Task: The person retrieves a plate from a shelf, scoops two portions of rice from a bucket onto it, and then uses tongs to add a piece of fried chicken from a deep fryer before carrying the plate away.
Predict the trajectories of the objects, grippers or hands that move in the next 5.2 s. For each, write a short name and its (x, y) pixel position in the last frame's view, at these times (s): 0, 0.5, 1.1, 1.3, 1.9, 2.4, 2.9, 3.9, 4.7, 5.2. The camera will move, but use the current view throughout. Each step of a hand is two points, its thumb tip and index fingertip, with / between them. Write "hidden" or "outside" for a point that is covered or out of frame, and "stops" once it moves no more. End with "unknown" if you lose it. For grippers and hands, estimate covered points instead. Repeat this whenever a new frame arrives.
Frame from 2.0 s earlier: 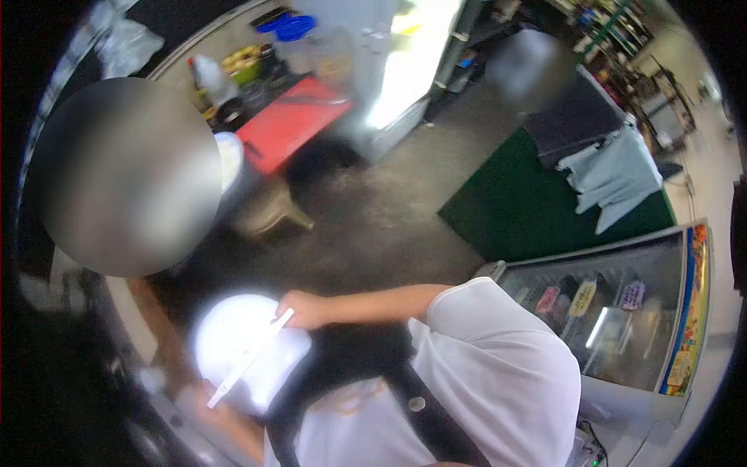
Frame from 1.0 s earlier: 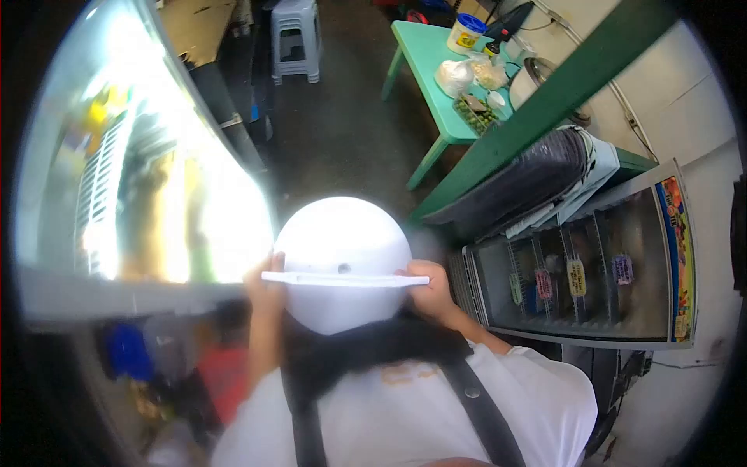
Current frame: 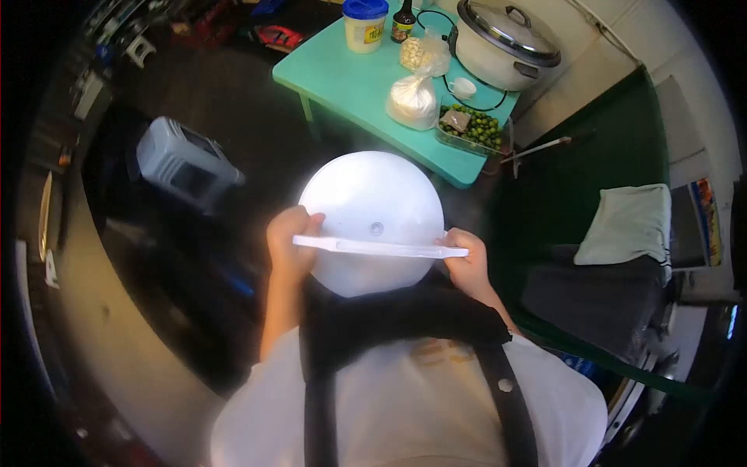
blue bucket with white rim and handle: (373, 243) (324, 63) (316, 30) (309, 33) (309, 29) (318, 17) (304, 18) stops
round white bucket lid: (373, 224) (325, 60) (324, 22) (325, 22) (323, 26) (323, 13) (319, 8) (286, 3) outside outside
small white measuring cup: (463, 88) (463, 88) (463, 88) (463, 88) (462, 87) (472, 95) (393, 16) hidden hidden hidden
left hand: (321, 213)/(306, 228) (280, 55)/(271, 66) (276, 22)/(274, 32) (271, 33)/(270, 22) (272, 33)/(273, 24) (280, 10)/(280, 11) outside/(292, 5) (254, 8)/(261, 8) (255, 30)/(252, 28) (150, 79)/(154, 78)
right hand: (435, 241)/(449, 253) (372, 74)/(388, 74) (351, 34)/(358, 25) (345, 35)/(349, 27) (444, 43)/(447, 39) (456, 66)/(464, 67) outside outside outside outside

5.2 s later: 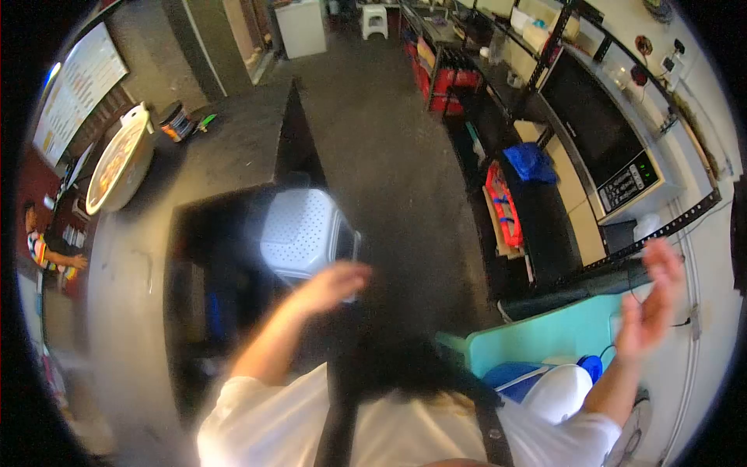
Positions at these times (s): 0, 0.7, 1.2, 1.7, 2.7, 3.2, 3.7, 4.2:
left hand: (360, 281)/(366, 269) outside outside (373, 36)/(371, 33) (349, 21)/(348, 22) (353, 22)/(352, 24) (358, 4)/(358, 6) outside
right hand: (631, 295)/(656, 260) outside outside (443, 73)/(443, 74) (399, 39)/(400, 42) outside/(390, 2) outside outside

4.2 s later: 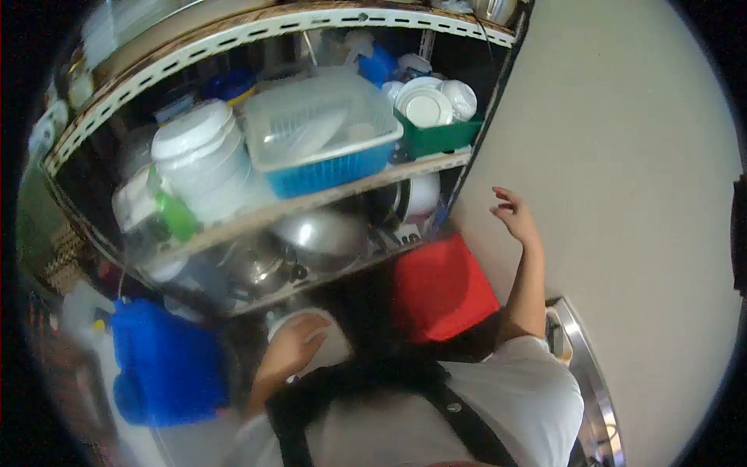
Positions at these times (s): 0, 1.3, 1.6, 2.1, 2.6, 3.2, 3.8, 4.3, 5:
large white plate: hidden hidden hidden hidden hidden (420, 90) (420, 73) (411, 65) (412, 65)
left hand: (321, 332)/(324, 319) (302, 209)/(305, 204) (320, 174)/(322, 167) (377, 117)/(380, 110) (409, 103)/(405, 100) (429, 75)/(425, 76) (412, 50)/(403, 52) (391, 30)/(385, 26) (362, 38)/(364, 41)
right hand: (491, 208)/(495, 182) (407, 82)/(411, 77) (404, 81)/(413, 76) (406, 74)/(417, 75) (409, 68)/(417, 72) (422, 65)/(427, 63) (416, 79)/(430, 81) (421, 84)/(434, 84) (466, 82)/(454, 80)

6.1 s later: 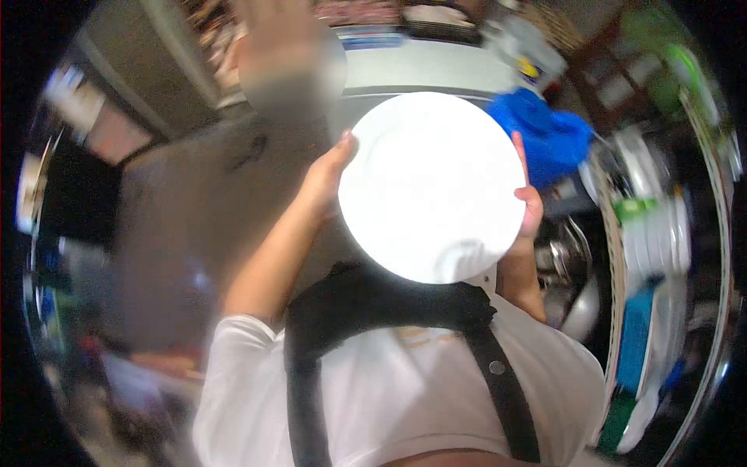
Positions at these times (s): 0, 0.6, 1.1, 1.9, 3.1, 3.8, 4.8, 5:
large white plate: (432, 187) (177, 196) (112, 243) (59, 255) (44, 267) (40, 265) (41, 270) (42, 273)
left hand: (350, 125)/(373, 127) (146, 230)/(162, 222) (111, 276)/(119, 272) (60, 277)/(64, 274) (42, 282)/(45, 279) (36, 277)/(38, 273) (48, 296)/(50, 300) (48, 300)/(51, 303)
right hand: (530, 191)/(516, 132) (179, 151)/(171, 152) (112, 207)/(114, 211) (116, 208)/(119, 207) (42, 251)/(44, 254) (39, 250)/(41, 253) (36, 260)/(38, 262) (37, 264)/(39, 266)

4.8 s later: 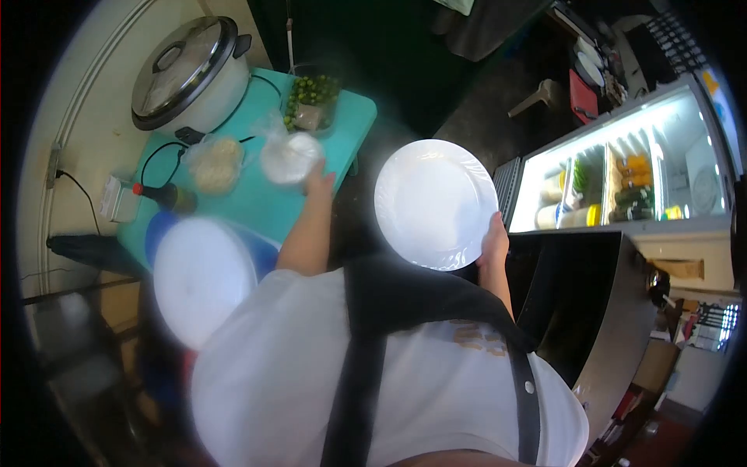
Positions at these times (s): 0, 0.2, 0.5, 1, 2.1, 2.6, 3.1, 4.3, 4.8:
round white bucket lid: (202, 280) (202, 280) (202, 280) (202, 280) (202, 280) (202, 280) (200, 288) (242, 145) (310, 66)
large white plate: (435, 204) (436, 164) (425, 125) (413, 74) (313, 194) (304, 201) (296, 204) stops
plastic bag of white powder: (291, 158) (285, 156) (255, 141) stops
clear tub of small green citrus: (310, 103) (310, 103) (310, 103) (306, 80) (271, 93) stops
left hand: (328, 161)/(315, 159) (313, 158)/(305, 160) (267, 169)/(246, 176) (295, 101)/(297, 109) (268, 283)/(280, 252) (177, 392)/(185, 377) (186, 352)/(188, 336) (124, 308)/(121, 279) unknown
right hand: (498, 210)/(483, 206) (493, 162)/(477, 163) (473, 100)/(464, 107) (441, 36)/(436, 47) (322, 147)/(318, 158) (314, 162)/(317, 161) (212, 216)/(204, 205) (284, 84)/(276, 76) (334, 59)/(346, 50)

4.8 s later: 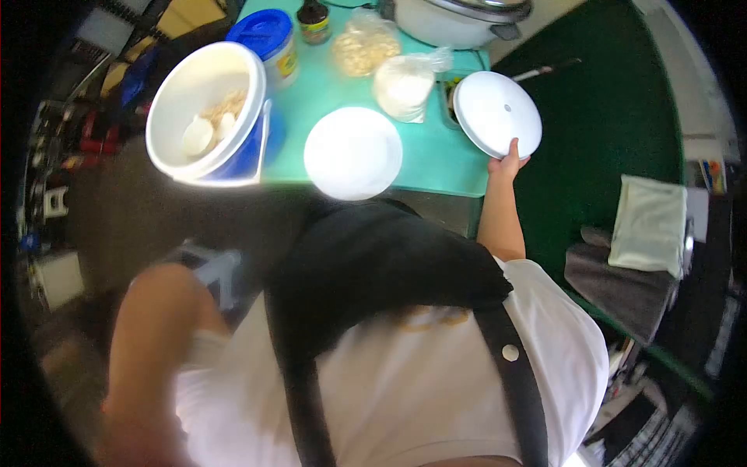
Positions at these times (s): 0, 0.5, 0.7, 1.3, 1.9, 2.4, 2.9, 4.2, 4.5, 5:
round white bucket lid: (498, 113) (490, 109) (487, 107) (431, 76) (425, 87) stops
small white measuring cup: (197, 137) (197, 137) (197, 137) (186, 134) (202, 138) (217, 118) (252, 118) (181, 127) (179, 118) (182, 119)
white rice paddle with green handle: (228, 123) (228, 123) (228, 123) (228, 123) (219, 125) (217, 44) (205, 57) (181, 131) (169, 131) (180, 113)

